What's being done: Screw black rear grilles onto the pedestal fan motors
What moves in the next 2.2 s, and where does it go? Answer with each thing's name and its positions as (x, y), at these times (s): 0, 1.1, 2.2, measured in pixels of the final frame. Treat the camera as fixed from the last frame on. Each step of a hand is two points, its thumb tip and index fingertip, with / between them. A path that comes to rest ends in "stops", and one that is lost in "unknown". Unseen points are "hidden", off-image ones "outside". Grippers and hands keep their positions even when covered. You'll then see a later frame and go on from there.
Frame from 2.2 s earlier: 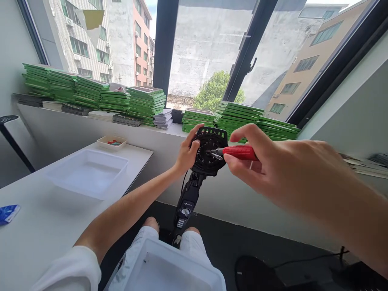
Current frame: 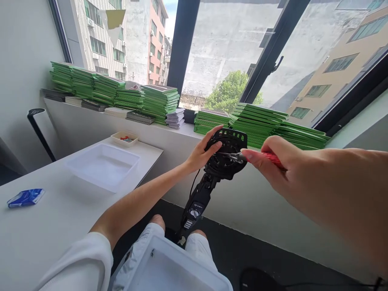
red-handled screwdriver: (259, 158) (259, 153) (251, 161)
right hand: (257, 155)/(278, 162) (256, 151)/(285, 157) (250, 168)/(249, 154)

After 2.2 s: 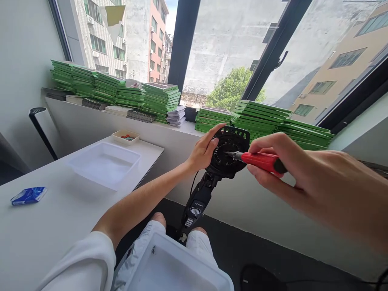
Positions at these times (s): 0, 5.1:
red-handled screwdriver: (253, 159) outside
left hand: (218, 138)/(225, 124) (145, 271)/(143, 271)
right hand: (252, 167)/(251, 152) outside

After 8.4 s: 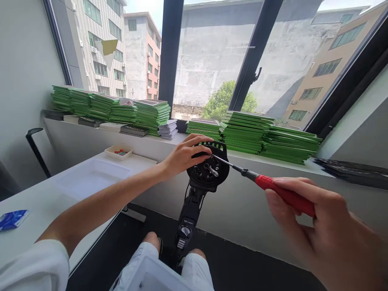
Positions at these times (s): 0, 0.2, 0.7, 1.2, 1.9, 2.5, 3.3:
red-handled screwdriver: (267, 183) (258, 180) (252, 174) (246, 172) (245, 163) (234, 162) (246, 153)
left hand: (210, 156)/(211, 155) (210, 156)/(211, 154) (209, 155)/(210, 154) (209, 155)/(210, 154) (209, 157)/(213, 155) (207, 160)/(213, 159) (201, 155)/(211, 156)
right hand: (266, 188)/(272, 175) (257, 186)/(258, 175) (253, 180)/(250, 172) (250, 178)/(248, 174) (236, 159)/(269, 171) (230, 162)/(238, 150) (235, 148)/(260, 152)

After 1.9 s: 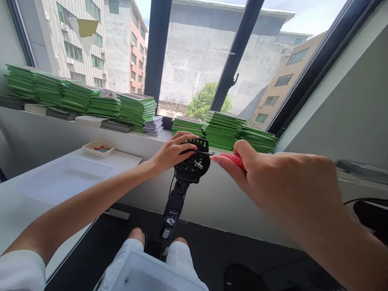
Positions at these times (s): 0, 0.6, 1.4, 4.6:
red-handled screwdriver: (227, 158) (218, 157) (227, 149) hidden
right hand: (220, 154)/(244, 164) (214, 156)/(221, 146) (219, 144)/(238, 148) unknown

